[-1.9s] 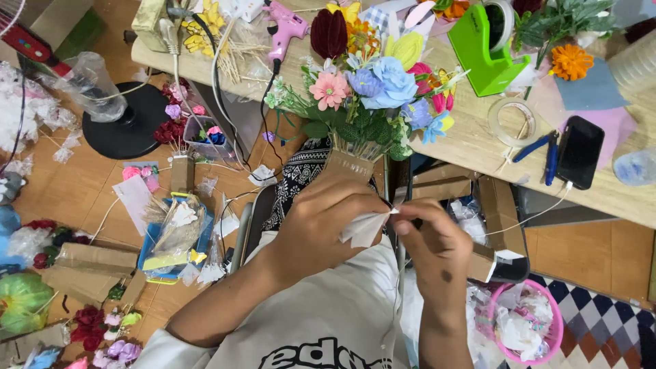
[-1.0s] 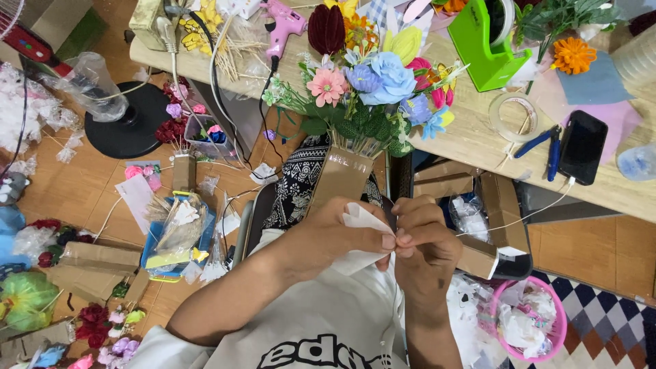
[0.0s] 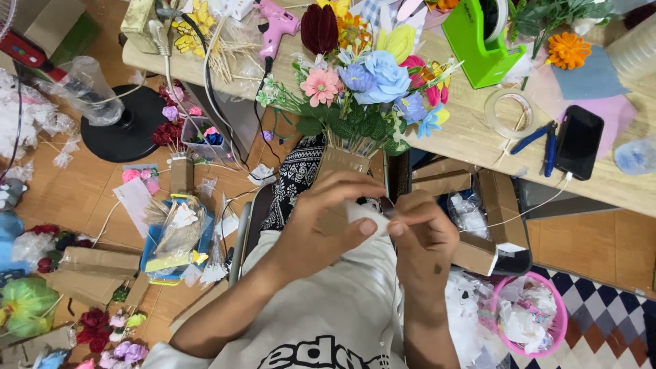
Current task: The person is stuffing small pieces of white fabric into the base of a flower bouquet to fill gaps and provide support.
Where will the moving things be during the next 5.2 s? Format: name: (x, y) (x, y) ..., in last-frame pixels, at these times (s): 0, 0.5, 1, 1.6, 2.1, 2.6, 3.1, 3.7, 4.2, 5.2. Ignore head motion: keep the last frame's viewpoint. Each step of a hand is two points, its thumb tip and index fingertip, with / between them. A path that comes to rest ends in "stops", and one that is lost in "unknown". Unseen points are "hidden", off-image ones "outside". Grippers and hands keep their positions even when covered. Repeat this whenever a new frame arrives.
white fabric piece: (367, 217) (364, 230) hidden hidden (359, 284) (363, 295) (396, 319) (418, 335) (413, 353) (380, 234)
left hand: (375, 223)/(382, 191) (381, 230)/(388, 225) (388, 260)/(400, 256) (391, 277)/(410, 267) (391, 300)/(409, 278) (394, 323)/(410, 287) (362, 254)/(371, 242) (411, 299)/(416, 303) (414, 306)/(424, 308) (407, 239)/(412, 238)
right hand: (386, 223)/(396, 226) (374, 226)/(389, 231) (388, 259)/(408, 254) (387, 286)/(422, 269) (390, 287)/(424, 274) (387, 302)/(421, 280) (437, 261)/(405, 257) (413, 342)/(406, 314) (464, 313)/(438, 307) (470, 240)/(480, 233)

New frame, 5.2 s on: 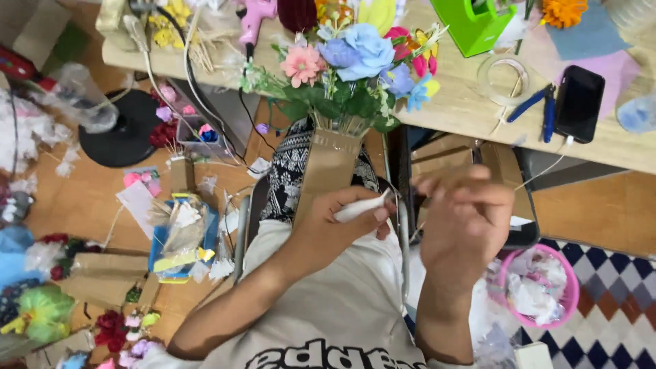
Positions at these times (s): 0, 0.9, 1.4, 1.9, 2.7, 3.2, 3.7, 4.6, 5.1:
white fabric piece: (360, 209) (357, 229) (361, 226) (333, 192) (340, 196) (331, 206) (326, 233) (330, 187) (355, 191)
left hand: (387, 212)/(394, 211) (376, 245)/(383, 260) (322, 182)/(392, 208) (367, 200)/(365, 196) (369, 212)/(364, 226) (354, 217)/(323, 237) (333, 235)/(333, 209) (355, 199)/(349, 219) (320, 183)/(367, 175)
right hand: (451, 207)/(460, 198) (384, 232)/(385, 219) (397, 216)/(402, 215) (376, 201)/(380, 199) (361, 227)/(367, 227) (366, 236)/(370, 222) (367, 223)/(363, 224) (351, 216)/(369, 221) (407, 187)/(428, 181)

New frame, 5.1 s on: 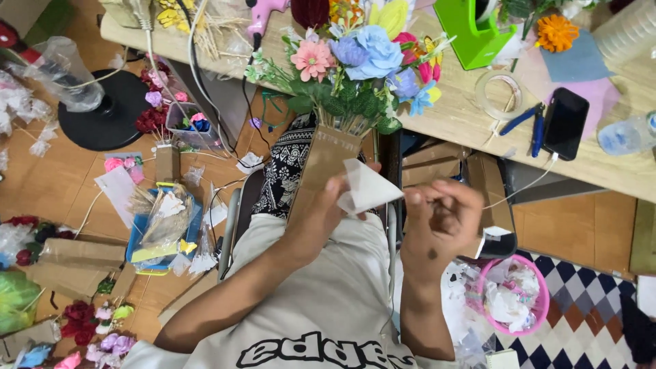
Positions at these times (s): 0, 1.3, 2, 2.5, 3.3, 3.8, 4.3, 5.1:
white fabric piece: (366, 189) (318, 170) (302, 173) (313, 182) (326, 193) (305, 175) (313, 166) (318, 162)
blue-handled cutting pliers: (530, 123) (529, 128) (359, 190) (363, 189) (378, 201) (375, 181) (515, 126) (524, 100)
left hand: (334, 178)/(376, 174) (349, 169)/(350, 172) (346, 167)/(344, 165) (354, 171)/(355, 172) (370, 185)/(372, 182) (344, 166)/(345, 164) (330, 163)/(344, 152) (334, 173)/(331, 148)
right hand: (418, 188)/(438, 182) (536, 132)/(555, 128) (360, 211)/(350, 168) (353, 215)/(358, 170) (372, 215)/(358, 194) (371, 202)/(363, 167) (510, 150)/(521, 124) (483, 112)/(491, 104)

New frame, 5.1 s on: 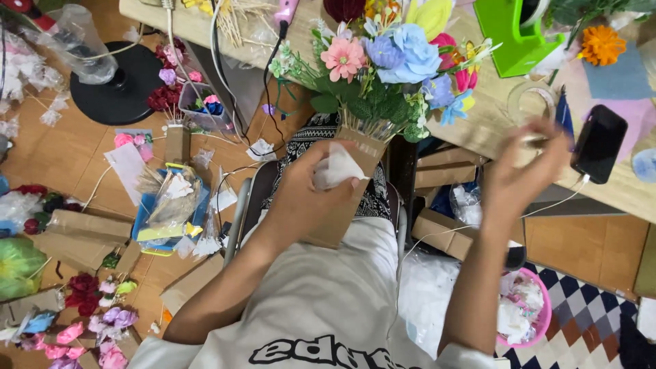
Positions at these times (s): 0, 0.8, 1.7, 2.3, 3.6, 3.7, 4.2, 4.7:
white fabric piece: (338, 168) (349, 163) (364, 159) (365, 145) (341, 117) (340, 115) (340, 114) (342, 121)
left hand: (354, 182)/(354, 154) (365, 178)/(358, 158) (375, 173)/(358, 121) (359, 152)/(360, 149) (337, 131)/(336, 126) (337, 137)/(336, 128) (348, 131)/(342, 126) (347, 137)/(341, 128)
right hand: (523, 129)/(532, 120) (368, 176)/(370, 179) (382, 180)/(378, 182) (363, 156)/(362, 157) (350, 140)/(339, 124) (353, 140)/(339, 123) (356, 144)/(342, 124) (356, 149)/(340, 129)

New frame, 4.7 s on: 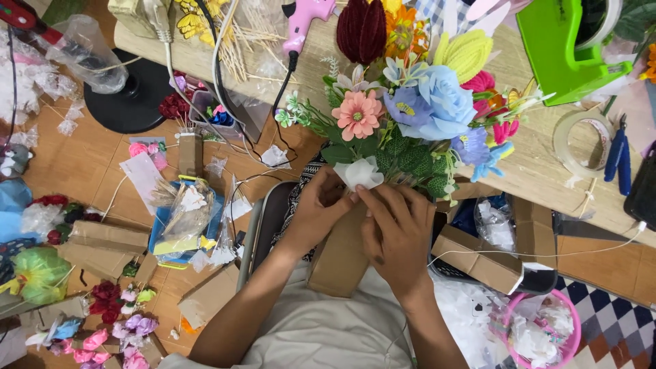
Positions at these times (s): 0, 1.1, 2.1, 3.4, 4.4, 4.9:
left hand: (365, 192)/(358, 176) (357, 197)/(365, 187) (358, 197)/(364, 181) (355, 199)/(357, 185) (353, 195)/(336, 172) (351, 188)/(345, 180)
right hand: (375, 210)/(358, 187) (491, 252)/(472, 258) outside/(644, 87) (620, 88)/(610, 92) (371, 228)/(363, 214) (376, 224)/(392, 205)

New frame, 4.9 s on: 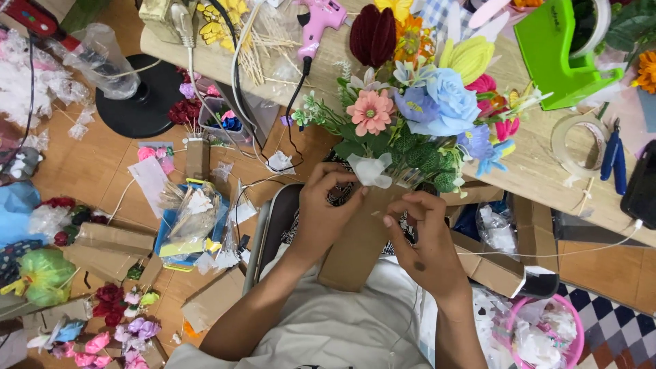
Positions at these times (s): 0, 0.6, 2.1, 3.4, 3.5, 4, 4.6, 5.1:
white fabric piece: (371, 170) (387, 200) (394, 201) (372, 169) (371, 169) (369, 165) (375, 172) (377, 169)
left hand: (364, 185)/(358, 177) (370, 219)/(375, 212) (368, 219)/(366, 193) (364, 184)/(362, 186) (363, 182)/(363, 184) stops
right hand: (389, 218)/(405, 199) (381, 224)/(408, 209) (402, 208)/(440, 177) (393, 196)/(399, 191) (391, 197)/(394, 197) (382, 190)/(386, 185) (379, 189)/(383, 192) (382, 184)/(384, 186)

